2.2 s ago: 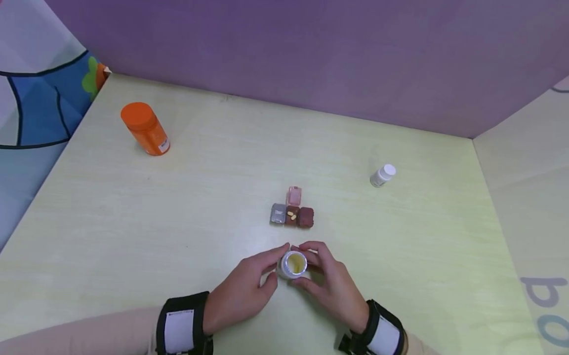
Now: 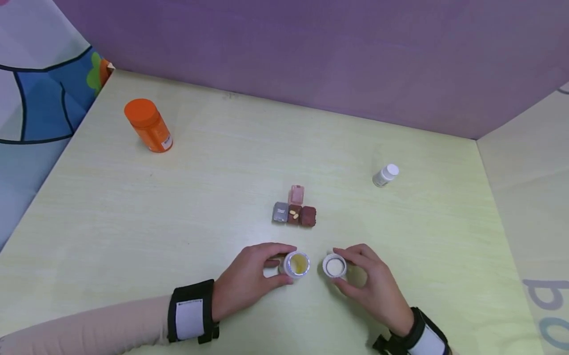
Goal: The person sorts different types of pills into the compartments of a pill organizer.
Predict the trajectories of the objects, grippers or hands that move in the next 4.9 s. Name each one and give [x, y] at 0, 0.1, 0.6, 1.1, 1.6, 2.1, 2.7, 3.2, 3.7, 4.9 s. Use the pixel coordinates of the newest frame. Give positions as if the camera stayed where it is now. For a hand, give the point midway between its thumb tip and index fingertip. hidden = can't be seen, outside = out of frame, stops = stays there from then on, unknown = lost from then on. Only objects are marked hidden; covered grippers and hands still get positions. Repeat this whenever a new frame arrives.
white bottle cap: [334, 266] [333, 262] [331, 261] [311, 264] [302, 264] stops
right hand: [328, 261] [327, 259] [320, 252] [305, 260] [295, 261] stops

